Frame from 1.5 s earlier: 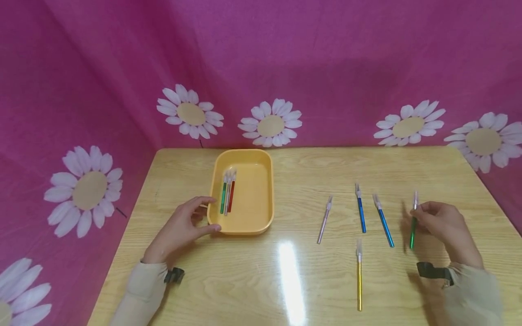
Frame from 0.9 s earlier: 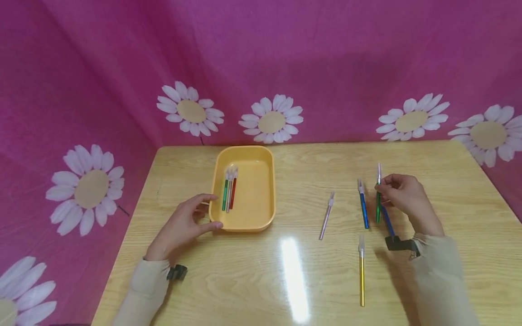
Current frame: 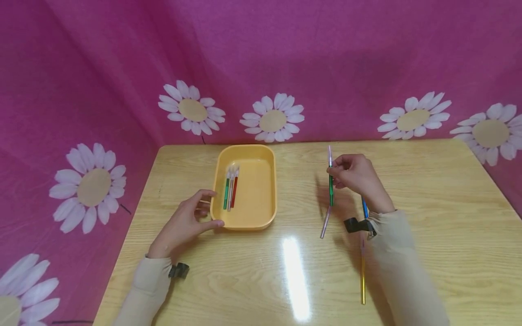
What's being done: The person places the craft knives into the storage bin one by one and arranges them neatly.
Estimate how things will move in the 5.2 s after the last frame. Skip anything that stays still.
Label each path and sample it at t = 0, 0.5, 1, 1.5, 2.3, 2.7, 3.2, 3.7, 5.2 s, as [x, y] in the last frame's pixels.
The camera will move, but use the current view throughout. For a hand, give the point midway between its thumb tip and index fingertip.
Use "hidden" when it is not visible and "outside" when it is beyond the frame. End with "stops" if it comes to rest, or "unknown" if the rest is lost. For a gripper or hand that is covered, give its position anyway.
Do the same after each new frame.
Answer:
green craft knife: [330, 176] [300, 168] [269, 167] [248, 169] [241, 185] stops
right hand: [329, 170] [300, 161] [270, 159] [251, 165] [246, 173] [246, 169] [255, 165] [289, 161] [376, 188]

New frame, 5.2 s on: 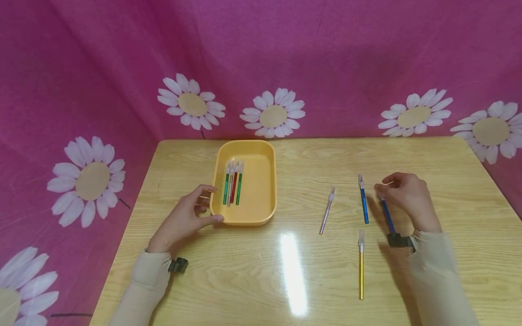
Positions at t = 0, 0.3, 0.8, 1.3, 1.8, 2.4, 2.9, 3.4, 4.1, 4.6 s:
blue craft knife: [387, 212] [387, 212] [387, 212] [388, 213] [387, 208] [362, 190] [322, 173] [277, 162] [247, 167] [247, 178]
right hand: [375, 185] [382, 193] [381, 207] [383, 210] [382, 202] [357, 183] [320, 170] [278, 159] [249, 164] [250, 172]

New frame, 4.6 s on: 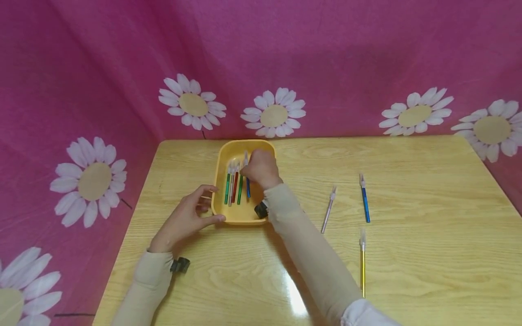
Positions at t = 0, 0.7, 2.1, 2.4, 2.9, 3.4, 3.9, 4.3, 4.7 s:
blue craft knife: [365, 198] [365, 198] [365, 198] [365, 198] [366, 198] [365, 197] [359, 187] [342, 175] [314, 164]
right hand: [251, 171] [259, 158] [351, 171] [359, 182] [362, 196] [361, 192] [356, 182] [340, 171] [314, 161]

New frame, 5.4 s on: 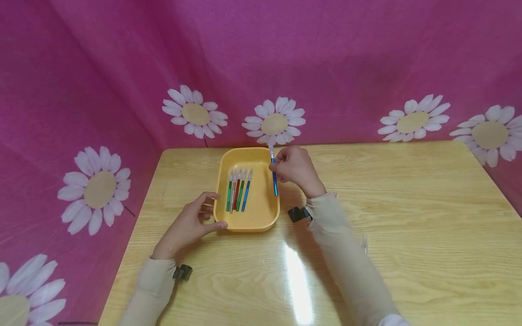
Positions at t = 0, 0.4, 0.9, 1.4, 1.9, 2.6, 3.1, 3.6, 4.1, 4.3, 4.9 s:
blue craft knife: [273, 168] [263, 170] [254, 177] [252, 183] [263, 191] stops
right hand: [276, 167] [266, 169] [259, 175] [256, 178] [259, 175] [287, 171] [321, 181] [333, 196] [331, 209] [330, 212] [329, 206]

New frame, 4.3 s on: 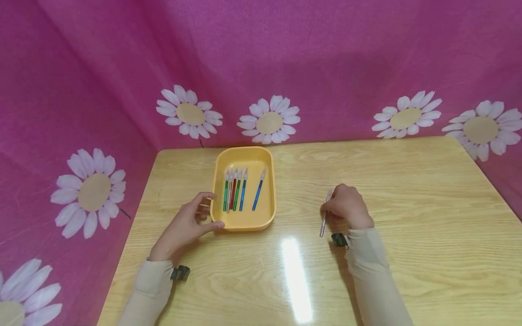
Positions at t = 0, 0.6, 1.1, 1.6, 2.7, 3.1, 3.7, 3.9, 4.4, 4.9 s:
light pink craft knife: [325, 213] [325, 209] [323, 204] [318, 196] [291, 173] [263, 166] [246, 175] [247, 177] [249, 185] [249, 187]
right hand: [326, 209] [325, 203] [323, 197] [318, 191] [292, 169] [266, 162] [250, 171] [251, 171] [252, 172] [258, 172]

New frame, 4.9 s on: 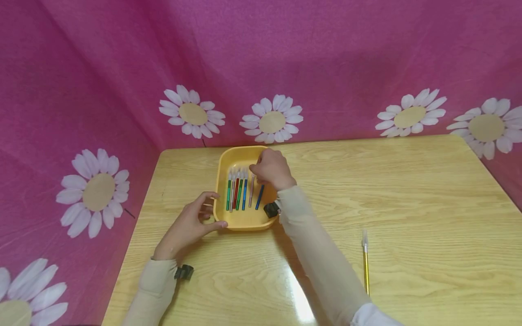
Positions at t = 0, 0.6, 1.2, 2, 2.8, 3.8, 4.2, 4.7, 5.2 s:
gold craft knife: [366, 264] [366, 264] [366, 264] [366, 265] [350, 232] [348, 224] [350, 225] [346, 220] [325, 206]
right hand: [261, 171] [291, 167] [334, 182] [359, 228] [348, 201] [349, 218] [349, 218] [343, 213] [325, 198]

